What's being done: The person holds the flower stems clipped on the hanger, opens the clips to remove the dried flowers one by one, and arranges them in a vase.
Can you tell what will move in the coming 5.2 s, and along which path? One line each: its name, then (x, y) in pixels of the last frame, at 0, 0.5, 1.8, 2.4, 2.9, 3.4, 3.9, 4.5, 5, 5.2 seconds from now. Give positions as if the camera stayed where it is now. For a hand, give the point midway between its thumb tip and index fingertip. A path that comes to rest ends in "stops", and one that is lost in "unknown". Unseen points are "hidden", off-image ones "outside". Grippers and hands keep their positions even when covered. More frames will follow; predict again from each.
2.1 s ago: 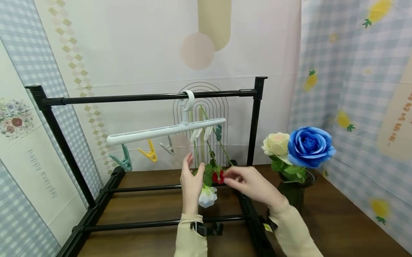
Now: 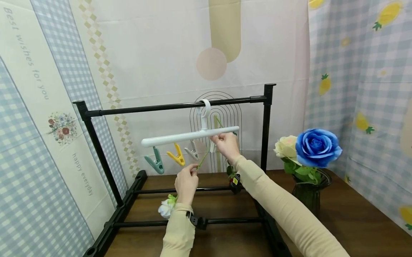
white and pale blue rose: (168, 207) (152, 212) (164, 200) (171, 190) (172, 189) (177, 186) (193, 176) (243, 106) (261, 81) (267, 77)
left hand: (199, 167) (189, 176) (213, 193) (220, 194) (222, 196) (227, 194) (255, 202) (285, 219) (290, 199) (293, 200)
right hand: (213, 140) (211, 141) (217, 176) (225, 197) (224, 198) (228, 197) (251, 186) (289, 159) (299, 141) (302, 138)

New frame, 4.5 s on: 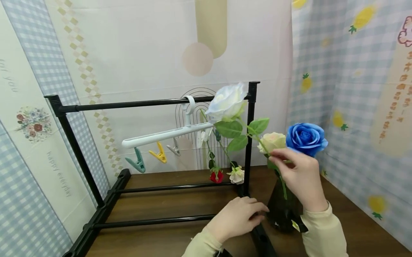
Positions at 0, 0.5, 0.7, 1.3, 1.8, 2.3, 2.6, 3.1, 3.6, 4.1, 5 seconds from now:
white and pale blue rose: (227, 104) (246, 79) (251, 75) (266, 111) (265, 122) (270, 127) (276, 139) (278, 141) stops
left hand: (268, 214) (273, 195) (276, 195) (285, 185) (284, 185) (284, 186) (285, 185) (285, 185) (257, 178) (222, 166) (209, 165)
right hand: (271, 157) (281, 139) (284, 136) (285, 159) (284, 169) (286, 168) (293, 165) (296, 167) (277, 183) (258, 194) (211, 143)

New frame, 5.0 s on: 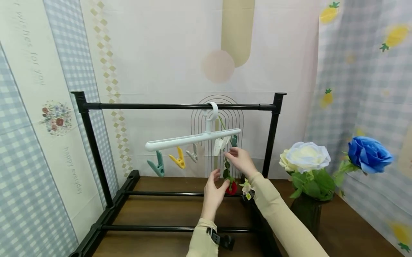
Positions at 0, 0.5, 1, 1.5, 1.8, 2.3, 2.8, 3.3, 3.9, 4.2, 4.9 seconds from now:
red rose: (232, 188) (232, 188) (242, 213) (239, 216) (231, 216) (215, 216) (177, 207) (179, 200) (191, 196) (195, 194) (198, 195)
pale blue hanger with clips: (198, 138) (198, 138) (193, 134) (191, 132) (192, 132) (192, 133) (193, 134) stops
left hand: (225, 174) (222, 173) (227, 173) (233, 176) (231, 177) (220, 179) (207, 183) (214, 185) (228, 196) (233, 198) (236, 196)
right hand: (228, 151) (226, 142) (227, 155) (226, 155) (227, 154) (229, 153) (227, 149) (227, 170) (236, 196) (238, 198) (239, 200)

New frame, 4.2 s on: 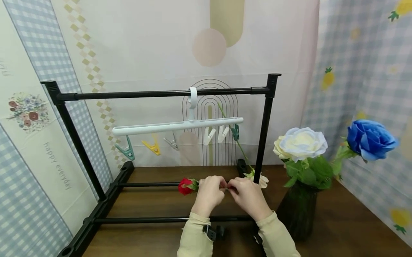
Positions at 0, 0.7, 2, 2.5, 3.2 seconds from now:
red rose: (187, 186) (189, 188) (219, 151) (260, 129) (294, 121)
left hand: (226, 189) (228, 187) (255, 185) (264, 203) (280, 202)
right hand: (230, 189) (232, 191) (254, 180) (283, 167) (304, 158)

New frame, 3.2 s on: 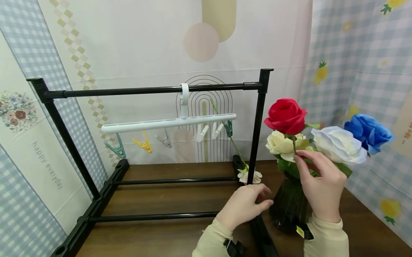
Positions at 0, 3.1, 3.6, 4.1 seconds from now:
red rose: (286, 117) (205, 233) (201, 230) (184, 193)
right hand: (296, 154) (235, 215) (235, 213) (226, 191)

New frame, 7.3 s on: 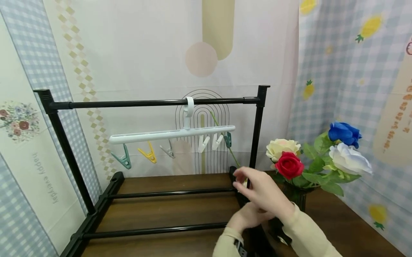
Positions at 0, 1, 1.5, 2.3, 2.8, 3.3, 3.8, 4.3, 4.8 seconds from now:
pale peach rose: (242, 183) (240, 192) (235, 188) (162, 221) (152, 203) (164, 202) (159, 203) (165, 192) (235, 121)
pale blue hanger with clips: (177, 133) (173, 135) (156, 134) (160, 138) (170, 140) (190, 142) stops
left hand: (270, 209) (233, 157) (225, 153) (209, 174) (207, 191) (218, 202) (220, 207) (227, 193) (269, 232)
right hand: (236, 180) (227, 140) (215, 139) (218, 145) (222, 154) (226, 203) (224, 208) (228, 205) (273, 179)

